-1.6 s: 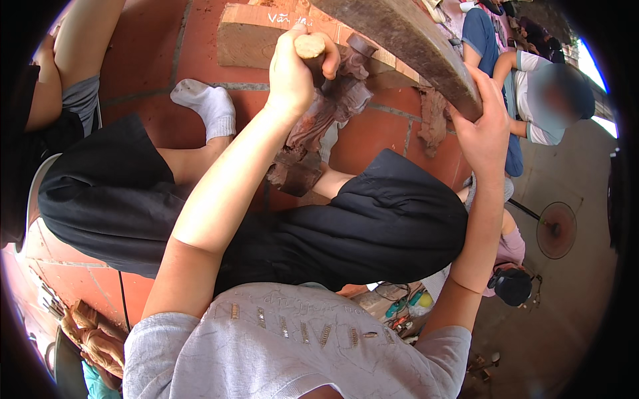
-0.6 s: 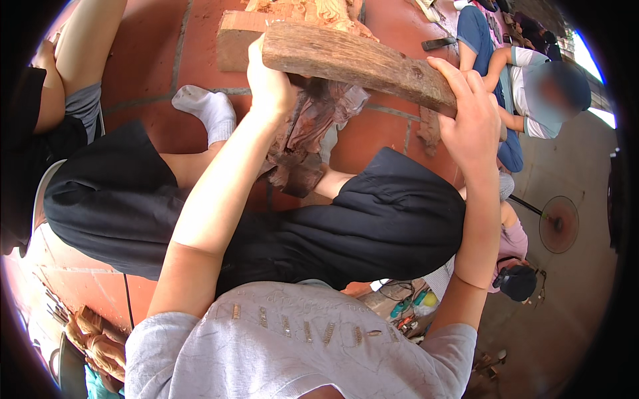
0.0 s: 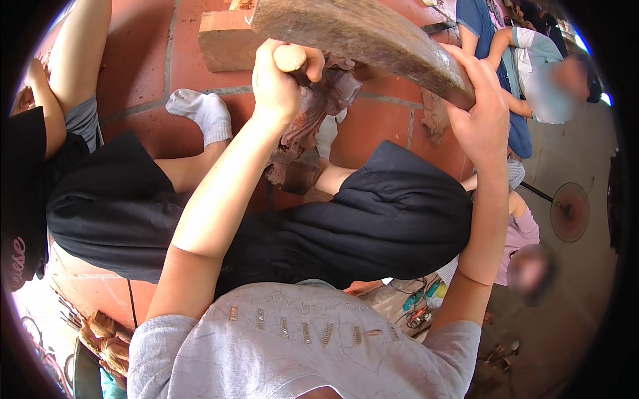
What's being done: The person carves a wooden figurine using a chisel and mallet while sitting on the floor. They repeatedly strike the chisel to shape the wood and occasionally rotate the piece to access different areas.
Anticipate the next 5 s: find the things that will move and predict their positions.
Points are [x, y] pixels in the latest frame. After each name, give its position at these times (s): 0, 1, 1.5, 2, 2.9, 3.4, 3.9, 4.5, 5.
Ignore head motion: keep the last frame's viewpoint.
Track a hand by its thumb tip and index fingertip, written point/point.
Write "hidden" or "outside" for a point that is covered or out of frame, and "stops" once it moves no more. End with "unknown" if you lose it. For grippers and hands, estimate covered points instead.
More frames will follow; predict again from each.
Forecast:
wooden mallet: [384, 45] [416, 76] [377, 69] [393, 72] [384, 76] [386, 83] [469, 132] [424, 201] [412, 209]
carving chisel: [296, 64] hidden hidden hidden hidden hidden [356, 79] [315, 152] [303, 159]
left hand: [271, 37]/[310, 71] [316, 60]/[343, 73] [304, 57]/[332, 70] [304, 62]/[326, 70] [298, 63]/[320, 66] [284, 51]/[313, 64] [368, 85]/[352, 90] [314, 203]/[316, 198] [296, 191]/[298, 182]
right hand: [451, 95]/[445, 47] [454, 100]/[453, 56] [443, 96]/[437, 54] [444, 105]/[443, 62] [447, 109]/[446, 66] [443, 121]/[443, 78] [479, 139]/[511, 123] [462, 153]/[480, 158] [438, 164]/[454, 164]

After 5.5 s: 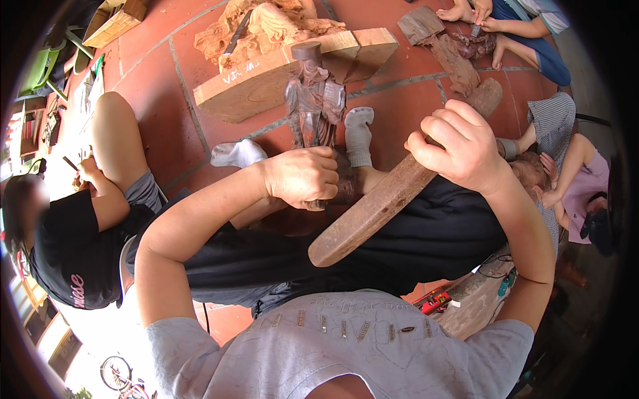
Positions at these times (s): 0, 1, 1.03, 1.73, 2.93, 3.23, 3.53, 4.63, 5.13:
wooden mallet: [399, 188] [412, 195] [411, 196] [409, 165] [412, 164] [408, 165] [407, 168] stops
carving chisel: [316, 175] [333, 169] [333, 169] [328, 162] [328, 153] [321, 164] [318, 164] [315, 165] [315, 160]
left hand: [318, 205]/[319, 192] [336, 203]/[336, 191] [336, 202]/[336, 190] [329, 203]/[329, 191] [331, 199]/[336, 186] [323, 198]/[328, 184] [324, 204]/[326, 189] stops
right hand: [425, 139]/[424, 137] [434, 144]/[433, 142] [433, 145]/[432, 143] [441, 123]/[436, 114] [449, 124]/[445, 115] [441, 122]/[441, 111] [437, 121]/[441, 107] [439, 124]/[434, 113] [441, 120]/[434, 108]

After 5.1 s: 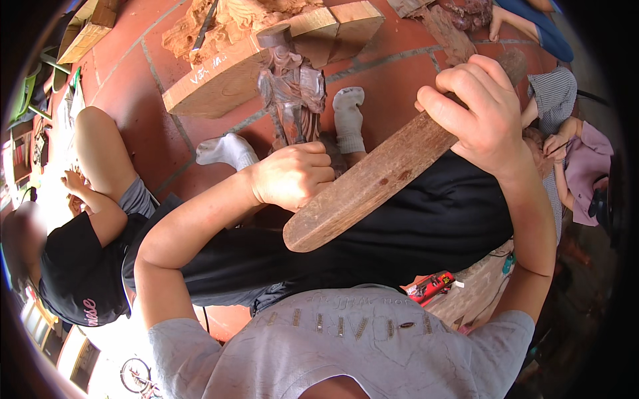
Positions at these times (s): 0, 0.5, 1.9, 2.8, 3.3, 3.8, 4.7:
wooden mallet: [394, 166] [397, 176] [387, 171] [382, 159] [474, 40] hidden hidden
carving chisel: [300, 155] [303, 165] [302, 159] [294, 172] [237, 169] [200, 168] [268, 131]
left hand: [315, 200]/[312, 189] [317, 199]/[313, 187] [318, 200]/[318, 189] [305, 184]/[300, 178] [257, 153]/[268, 111] [226, 172]/[223, 154] [265, 82]/[271, 91]
right hand: [439, 108]/[431, 96] [437, 114]/[430, 100] [416, 123]/[411, 117] [415, 119]/[409, 113] [517, 80]/[530, 58] [404, 176]/[405, 172] [409, 190]/[408, 186]

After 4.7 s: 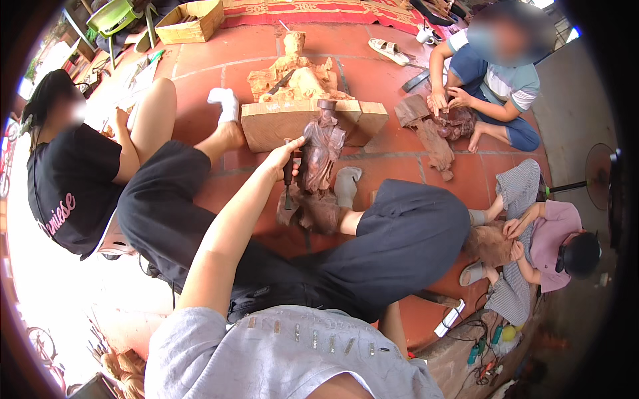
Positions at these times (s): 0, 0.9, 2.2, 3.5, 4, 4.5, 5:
wooden mallet: hidden [379, 204] hidden hidden hidden [385, 261] [404, 202]
carving chisel: [289, 175] [296, 167] [281, 188] [231, 171] [288, 131] [276, 148] [283, 143]
left hand: [303, 137]/[301, 148] [312, 147]/[309, 151] [291, 159]/[291, 173] [223, 149]/[233, 142] [296, 140]/[290, 126] [292, 156]/[292, 150] [297, 152]/[298, 147]
right hand: [382, 265]/[381, 264] [422, 260]/[422, 256] [314, 184]/[314, 174] [396, 215]/[397, 210] [376, 256]/[381, 249] [379, 257]/[386, 248] [386, 228]/[397, 222]

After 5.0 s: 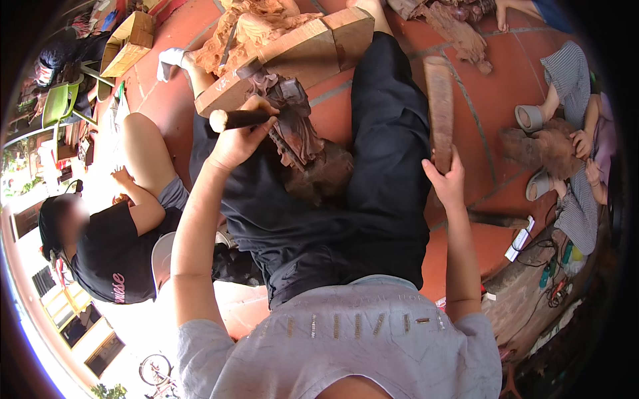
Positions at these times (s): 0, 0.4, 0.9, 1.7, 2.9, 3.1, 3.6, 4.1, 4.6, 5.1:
wooden mallet: [440, 120] [370, 103] [335, 148] [355, 187] [369, 144] [380, 146] [379, 140] [373, 99] [248, 76] [304, 96]
carving chisel: [252, 119] [258, 119] [272, 126] [258, 139] [251, 115] [225, 128] [262, 119] [263, 114] hidden hidden
left hand: [274, 120]/[272, 113] [276, 121]/[274, 113] [285, 139]/[284, 116] [277, 127]/[273, 122] [274, 128]/[272, 119] [255, 126]/[251, 120] [279, 122]/[275, 115] [277, 120]/[273, 112] [279, 113]/[275, 94] [279, 111]/[276, 99]
right hand: [424, 162]/[436, 149] [391, 148]/[401, 123] [389, 138]/[382, 117] [391, 188]/[389, 174] [393, 170]/[399, 152] [395, 182]/[403, 164] [392, 178]/[400, 160] [380, 155]/[391, 129] [351, 128]/[341, 82] [374, 116]/[354, 75]

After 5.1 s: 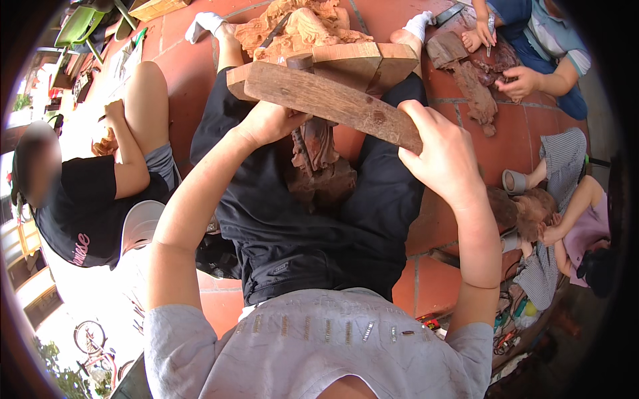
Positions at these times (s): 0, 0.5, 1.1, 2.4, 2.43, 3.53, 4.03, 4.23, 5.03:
wooden mallet: [349, 108] [351, 118] [399, 203] [377, 223] [375, 221] [382, 230] [380, 219] [381, 216] [387, 210]
carving chisel: hidden hidden [323, 171] [326, 166] [327, 166] [329, 165] [310, 160] [323, 163] [336, 156]
left hand: [307, 112]/[308, 100] [323, 118]/[324, 104] [335, 213]/[337, 207] [347, 201]/[337, 194] [347, 201]/[339, 194] [343, 202]/[347, 196] [339, 192]/[344, 189] [347, 201]/[346, 198] [357, 194]/[359, 188]
right hand: [403, 147]/[403, 107] [392, 160]/[398, 134] [404, 215]/[414, 203] [401, 201]/[407, 199] [400, 202]/[407, 199] [405, 202]/[411, 199] [403, 203]/[412, 200] [403, 202]/[412, 198] [415, 196]/[421, 191]

